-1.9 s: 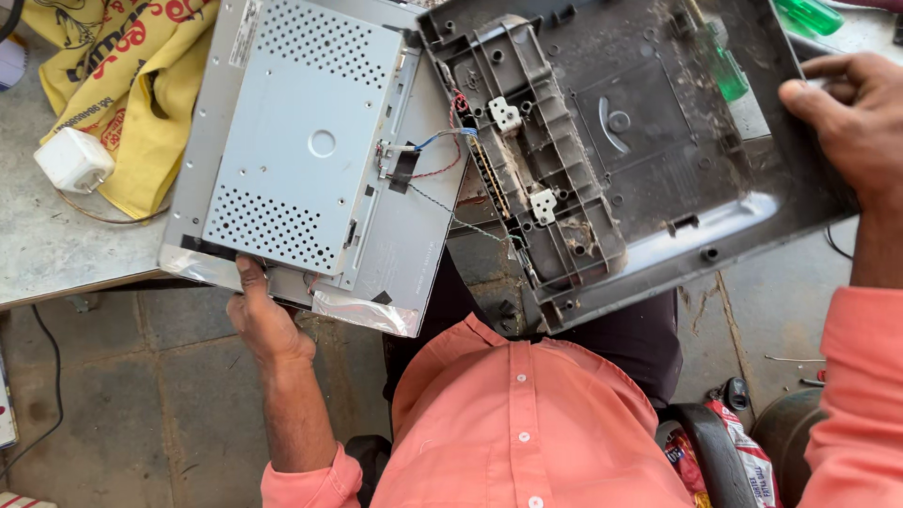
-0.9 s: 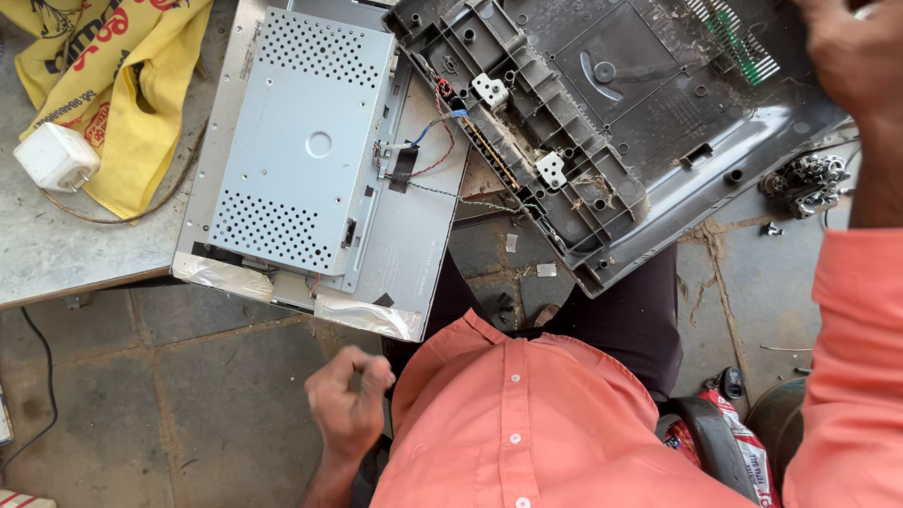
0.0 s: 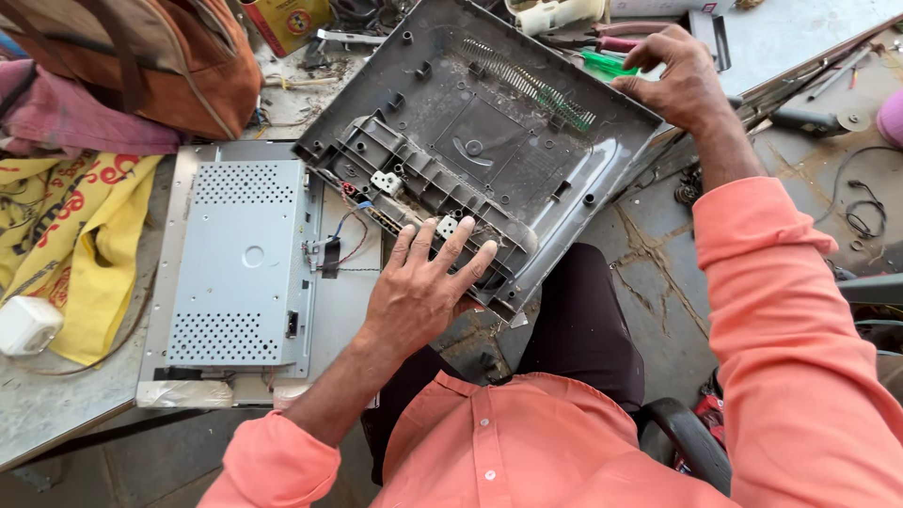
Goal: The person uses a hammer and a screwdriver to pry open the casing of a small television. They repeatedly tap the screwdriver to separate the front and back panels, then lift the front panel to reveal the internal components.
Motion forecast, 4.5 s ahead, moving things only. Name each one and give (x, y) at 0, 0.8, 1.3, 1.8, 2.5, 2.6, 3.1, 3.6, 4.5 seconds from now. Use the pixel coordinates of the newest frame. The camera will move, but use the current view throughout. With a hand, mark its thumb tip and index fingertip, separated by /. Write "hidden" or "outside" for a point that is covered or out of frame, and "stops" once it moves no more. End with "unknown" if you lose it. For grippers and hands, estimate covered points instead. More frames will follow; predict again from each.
black plastic TV back cover: (480, 152) (490, 184) (450, 172) (460, 178) stops
green-handled screwdriver with yellow shaft: (553, 102) (531, 67) (534, 57) (538, 44) (379, 64) (378, 67) (337, 71) (444, 109) (456, 125)
left hand: (481, 309)/(496, 241) (427, 315)/(432, 260) (421, 329)/(434, 258) (432, 180)/(437, 141) (392, 148)/(404, 135) (391, 148)/(403, 137) (316, 95)/(325, 90) (369, 158)/(383, 119) (442, 163)/(432, 127)
right hand: (620, 86)/(632, 72) (583, 103)/(600, 86) (658, 13)/(661, 10) outside (563, 14)/outside (557, 18)/(561, 1) (540, 63)/(543, 43) (456, 116)/(451, 103) (546, 52)/(529, 78)

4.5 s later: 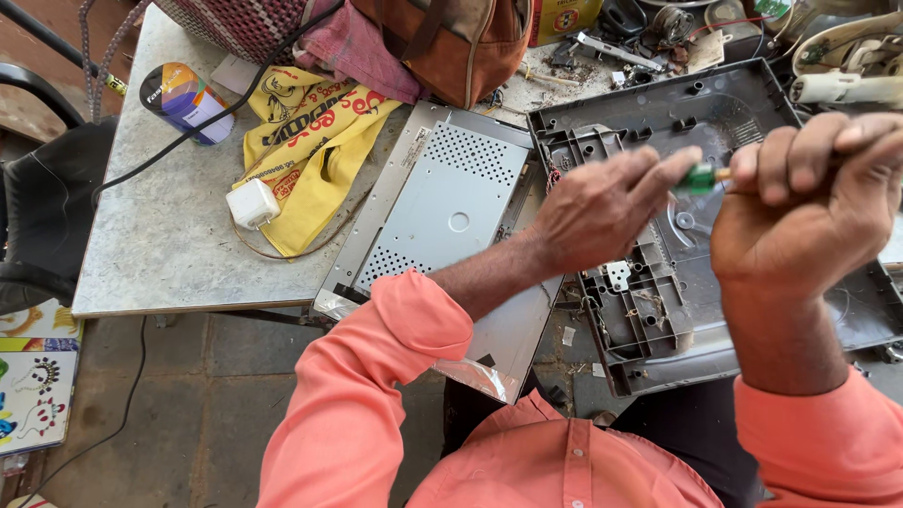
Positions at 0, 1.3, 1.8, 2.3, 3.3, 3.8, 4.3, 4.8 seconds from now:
green-handled screwdriver with yellow shaft: (727, 174) (785, 277) (684, 326) (682, 341) (667, 357) (795, 366) outside outside
left hand: (673, 201)/(678, 163) (593, 338)/(574, 303) (596, 344)/(556, 306) (600, 359)/(568, 312) (603, 381)/(561, 339) (578, 423)/(568, 398) (479, 466)/(474, 451) (451, 476)/(453, 454)
right hand: (869, 138)/(830, 157) (774, 300)/(788, 298) (711, 332)/(739, 312) (709, 344)/(732, 321) (652, 362)/(701, 365) (717, 369)/(729, 307) outside outside

